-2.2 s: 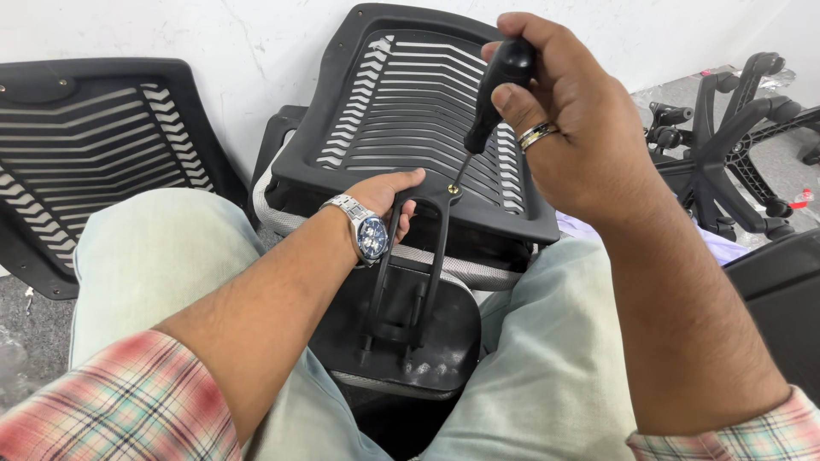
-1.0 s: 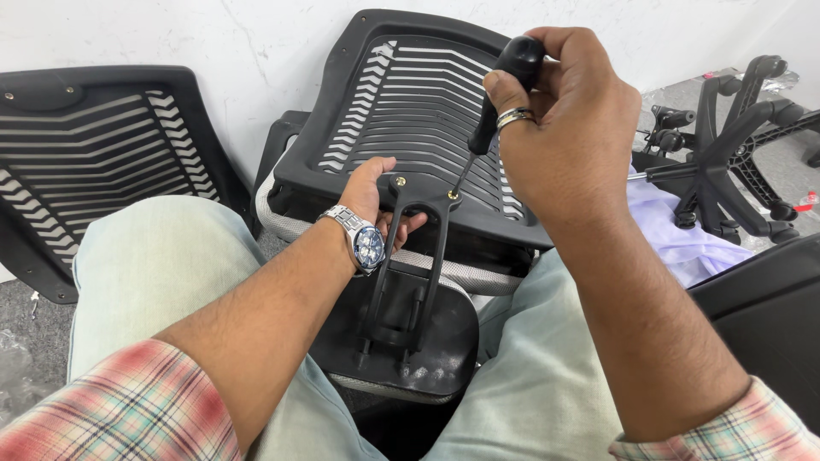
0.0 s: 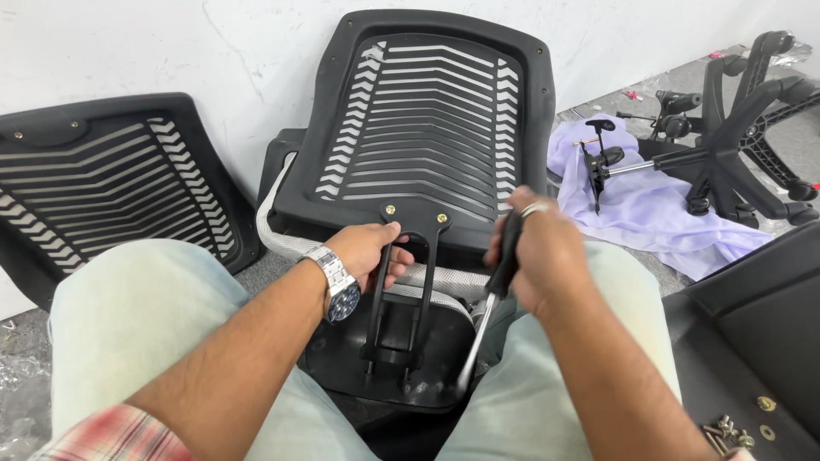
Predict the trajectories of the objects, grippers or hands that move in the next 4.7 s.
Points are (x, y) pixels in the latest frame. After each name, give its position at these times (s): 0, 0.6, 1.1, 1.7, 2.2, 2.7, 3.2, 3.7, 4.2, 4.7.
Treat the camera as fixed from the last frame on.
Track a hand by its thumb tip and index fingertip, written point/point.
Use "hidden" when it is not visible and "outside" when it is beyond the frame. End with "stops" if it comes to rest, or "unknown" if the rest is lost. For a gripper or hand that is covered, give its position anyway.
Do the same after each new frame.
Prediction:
black-handled screwdriver: (495, 289) (467, 337) (465, 296) (480, 317) (472, 301) (496, 300) (599, 314) (728, 429) outside outside
slatted chair backrest with mesh headrest: (418, 156) (415, 156) (415, 122) (420, 127) (427, 156) (424, 165) stops
left hand: (395, 225)/(405, 241) (391, 217)/(400, 236) (370, 150)/(384, 183) (363, 185)/(374, 223) (437, 234)/(388, 229) (501, 246)/(504, 259) (610, 309)/(590, 287) (692, 420)/(707, 409) outside outside
right hand: (521, 191)/(511, 202) (420, 251)/(416, 261) (415, 201)/(410, 196) (438, 199)/(411, 212) (485, 219)/(469, 227) (526, 225)/(513, 226) (655, 281)/(644, 279) (805, 455)/(778, 449) outside outside

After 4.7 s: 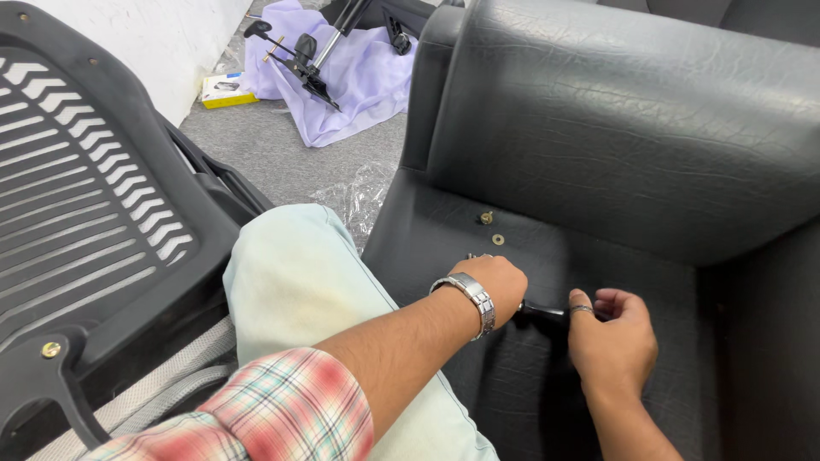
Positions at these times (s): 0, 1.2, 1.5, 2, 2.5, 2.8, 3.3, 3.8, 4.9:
black-handled screwdriver: (529, 310) (437, 360) hidden hidden hidden hidden hidden hidden hidden
slatted chair backrest with mesh headrest: (32, 224) (32, 224) (32, 224) (47, 262) (25, 251) outside outside outside outside
left hand: (501, 299)/(500, 303) (122, 298)/(141, 283) (2, 395)/(38, 383) outside/(39, 423) outside outside outside outside unknown
right hand: (577, 293)/(601, 297) (156, 282)/(162, 298) (190, 316)/(207, 326) (170, 303)/(176, 292) (164, 304)/(162, 295) (80, 341)/(74, 328) outside outside outside

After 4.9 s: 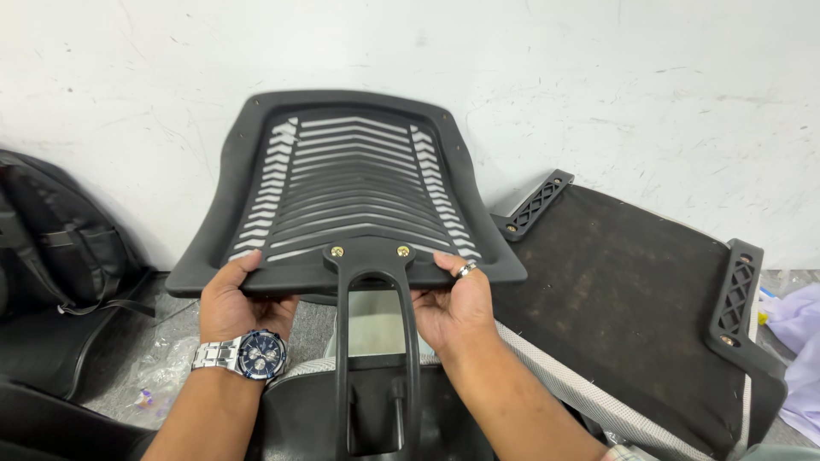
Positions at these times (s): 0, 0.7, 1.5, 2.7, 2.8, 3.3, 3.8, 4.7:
slatted chair backrest with mesh headrest: (352, 199) (337, 246) (334, 282) (342, 308) (338, 307) (342, 318) (332, 303) (342, 244)
left hand: (253, 251)/(260, 251) (235, 292)/(246, 300) (241, 315)/(248, 324) (275, 296)/(285, 301) (276, 295)/(287, 300) (285, 304)/(297, 308) (280, 286)/(293, 294) (280, 221)/(286, 244)
right hand: (439, 254)/(428, 251) (411, 275)/(403, 277) (403, 298)/(393, 305) (412, 292)/(396, 306) (412, 293)/(393, 310) (412, 301)/(407, 304) (403, 271)/(385, 285) (404, 216)/(393, 248)

